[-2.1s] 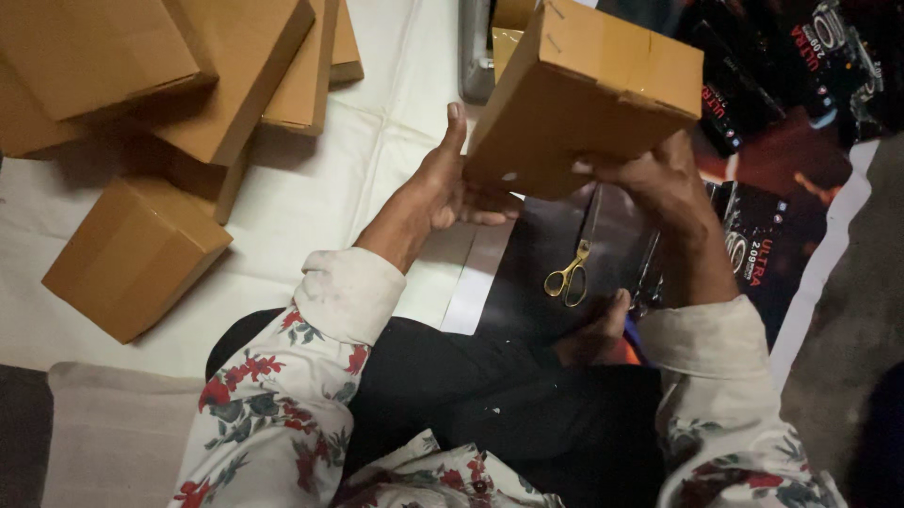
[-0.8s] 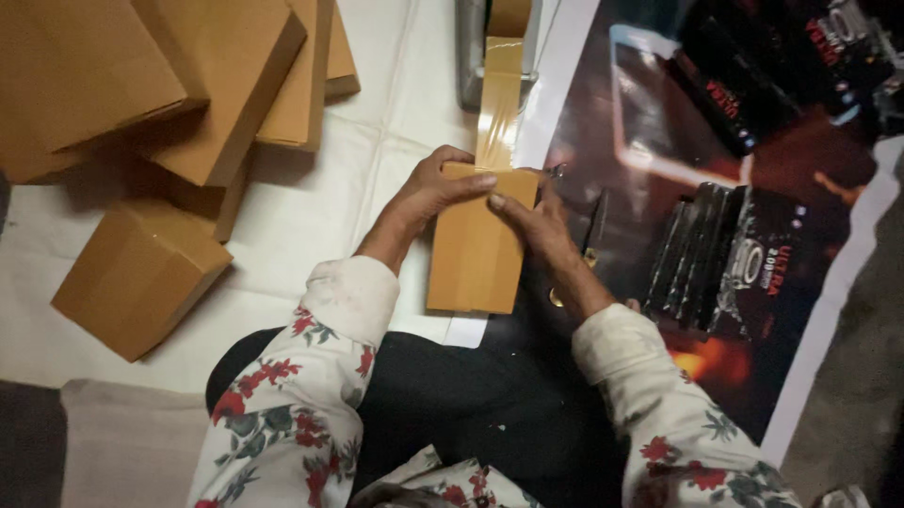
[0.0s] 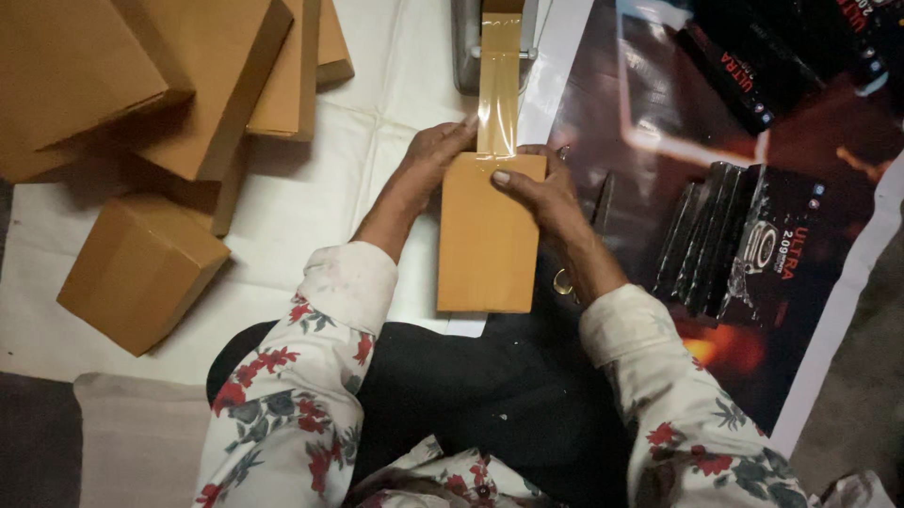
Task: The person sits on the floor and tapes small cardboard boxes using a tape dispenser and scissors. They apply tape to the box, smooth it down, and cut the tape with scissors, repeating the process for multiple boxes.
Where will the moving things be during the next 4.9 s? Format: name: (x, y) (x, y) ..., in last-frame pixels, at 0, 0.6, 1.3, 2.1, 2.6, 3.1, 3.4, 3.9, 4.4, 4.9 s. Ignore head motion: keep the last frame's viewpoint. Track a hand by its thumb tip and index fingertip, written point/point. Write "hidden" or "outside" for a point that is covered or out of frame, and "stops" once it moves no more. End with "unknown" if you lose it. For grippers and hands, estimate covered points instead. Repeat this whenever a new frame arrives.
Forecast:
gold-handled scissors: (596, 230) (596, 230) (596, 230) (589, 240) (597, 236) (621, 156) (583, 123) (598, 134) (564, 123) (557, 123)
left hand: (473, 118)/(486, 142) (477, 115)/(486, 147) (492, 146)/(489, 167) (494, 147)/(485, 167) (493, 148)/(482, 170) (492, 151)/(485, 166) (491, 151)/(482, 170) (491, 153)/(483, 170) (489, 158)/(486, 166) (490, 157)/(482, 173)
right hand: (500, 176)/(515, 156) (498, 173)/(503, 157) (497, 172)/(494, 163) (565, 271)/(591, 268) (581, 266)/(597, 259) (643, 201)/(637, 185) (618, 160)/(619, 157) (637, 159)/(631, 139) (588, 154)/(606, 151) (583, 156)/(591, 158)

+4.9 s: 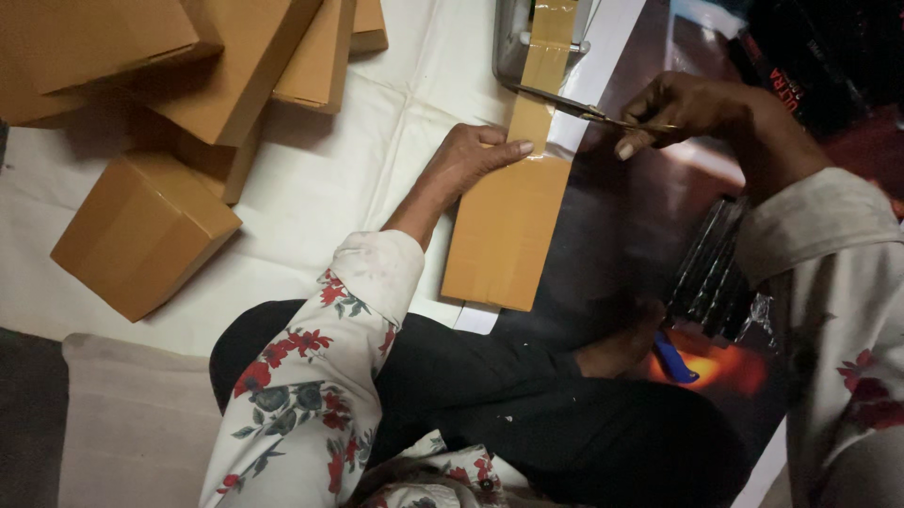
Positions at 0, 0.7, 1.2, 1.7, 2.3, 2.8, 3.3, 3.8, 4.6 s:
small brown cardboard box: (503, 231) (502, 263) (550, 307) (539, 306) (530, 326) (533, 318) (522, 303) (538, 275) (531, 274)
gold-handled scissors: (596, 116) (620, 195) (654, 205) stops
left hand: (528, 148)/(516, 164) (538, 214)/(521, 203) (532, 318)/(536, 307) (550, 335)/(537, 324) (540, 309)/(537, 299) (538, 306)/(520, 244) (508, 301)/(494, 249) (429, 288)/(439, 221) (416, 240)/(466, 235)
right hand: (623, 154)/(630, 156) (644, 235)/(645, 220) (614, 310)/(564, 282) (558, 304)/(566, 296) (552, 318)/(561, 324) (562, 314)/(587, 303) (559, 331)/(560, 283) (605, 292)/(598, 265) (568, 329)/(552, 293)

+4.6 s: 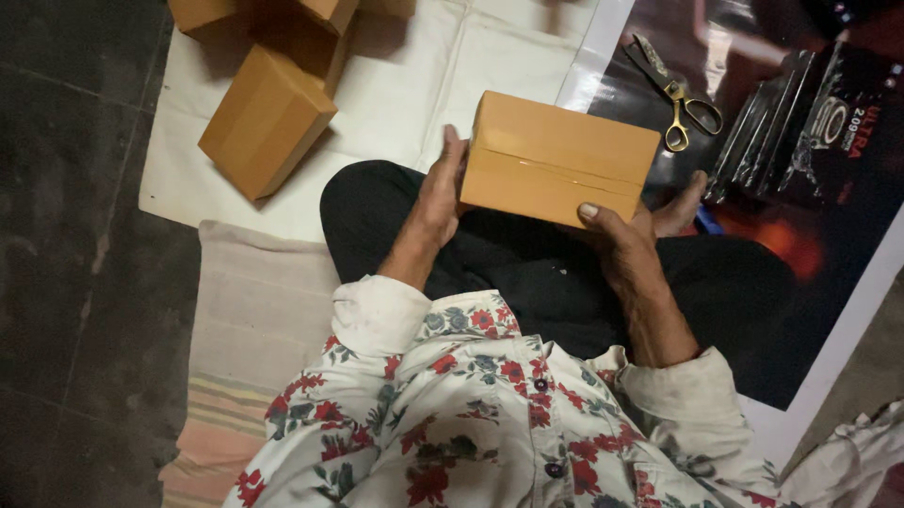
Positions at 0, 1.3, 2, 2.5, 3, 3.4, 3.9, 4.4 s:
small brown cardboard box: (557, 162) (556, 176) (555, 182) (574, 166) (574, 181) (598, 176) (596, 164) (590, 167)
left hand: (446, 130)/(495, 135) (482, 116)/(510, 130) (499, 113)/(491, 140) (510, 199)/(516, 131) (589, 252)/(543, 142) (627, 281)/(568, 136) (621, 260)/(631, 195) (612, 219)/(602, 125)
right hand: (590, 208)/(579, 185) (656, 156)/(656, 155) (654, 160)/(690, 167) (673, 166)/(695, 176) (659, 165)/(686, 166) (624, 166)/(609, 144) (613, 161)/(581, 147) (651, 169)/(685, 171)

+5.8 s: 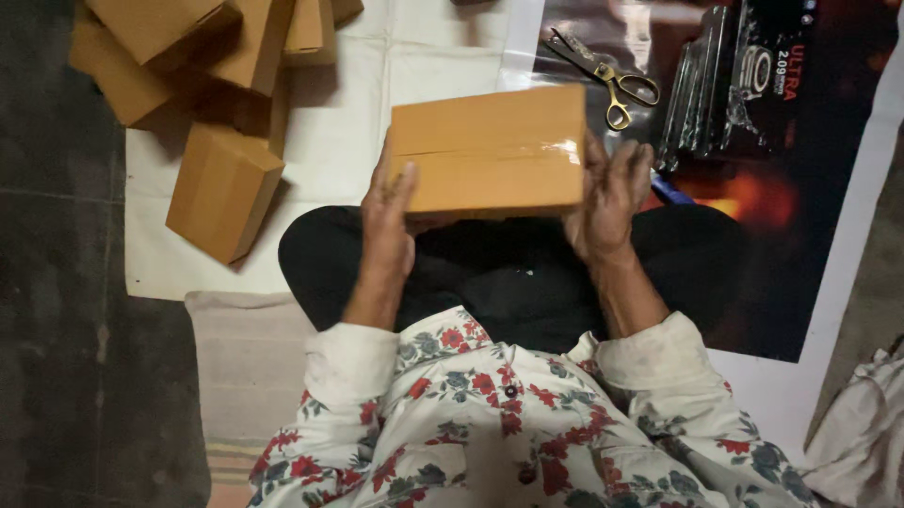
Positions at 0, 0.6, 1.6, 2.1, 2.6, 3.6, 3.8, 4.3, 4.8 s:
small brown cardboard box: (487, 152) (480, 177) (462, 184) (407, 236) (396, 233) (488, 182) (497, 178) (493, 174) (497, 190)
left hand: (410, 167)/(399, 134) (389, 168)/(413, 147) (378, 167)/(430, 153) (379, 160)/(438, 166) (374, 176)/(434, 176) (389, 156)/(403, 144) (399, 148)/(429, 161) (392, 143)/(429, 177) (409, 143)/(429, 166)
right hand: (628, 147)/(595, 119) (560, 205)/(563, 139) (461, 261)/(506, 185) (420, 318)/(442, 242) (384, 311)/(413, 228) (522, 174)/(538, 111) (606, 128)/(548, 120) (598, 139)/(559, 124) (564, 143)/(566, 144)

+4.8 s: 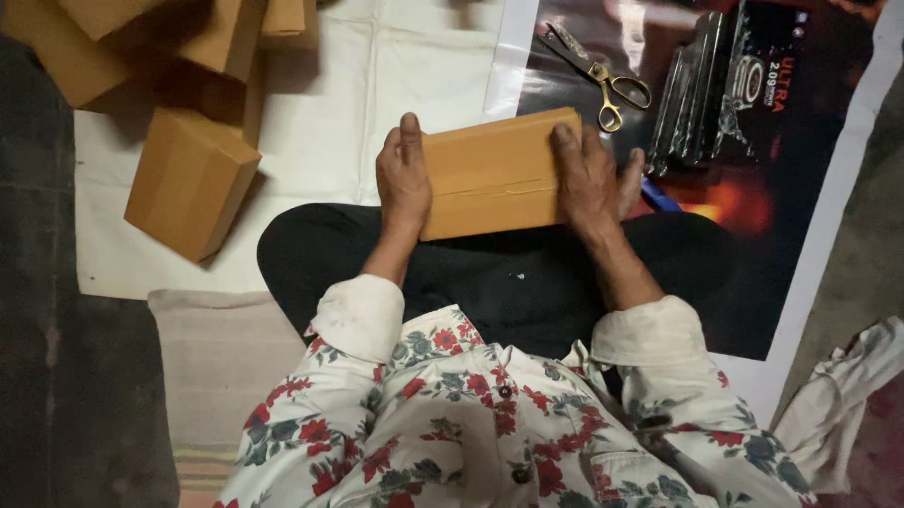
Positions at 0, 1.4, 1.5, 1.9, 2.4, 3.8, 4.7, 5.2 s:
small brown cardboard box: (494, 175) (510, 156) (510, 155) (507, 153) (510, 150) (485, 152) (495, 155) (486, 132)
left hand: (410, 120)/(426, 147) (436, 131)/(441, 144) (444, 140)/(414, 107) (446, 144)/(425, 107) (442, 133)/(435, 118) (437, 128)/(434, 130) (430, 124)/(441, 129) (415, 128)/(408, 128)
right hand: (564, 131)/(564, 134) (592, 117)/(576, 140) (591, 117)/(575, 138) (585, 116)/(571, 139) (557, 123)/(560, 132) (468, 99)/(526, 31) (577, 40)/(574, 55) (574, 94)/(557, 107)

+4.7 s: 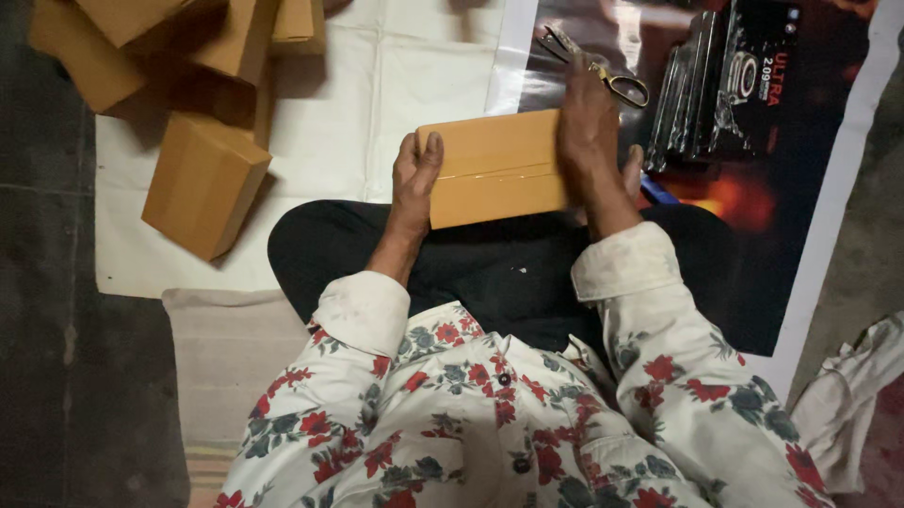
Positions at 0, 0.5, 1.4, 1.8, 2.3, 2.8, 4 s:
small brown cardboard box: (497, 168) (489, 146) (492, 165) (494, 156) (488, 145) (474, 125) (481, 126)
left hand: (435, 137)/(446, 143) (421, 141)/(413, 142) (414, 160)/(436, 145) (438, 150)/(444, 161) (429, 142)/(435, 158) (410, 145)/(427, 145) (396, 149)/(418, 130)
right hand: (576, 58)/(574, 72) (574, 109)/(557, 122) (564, 120)/(575, 108) (504, 144)/(580, 89) (538, 113)/(620, 74) (490, 134)/(577, 74) (552, 91)/(589, 87)

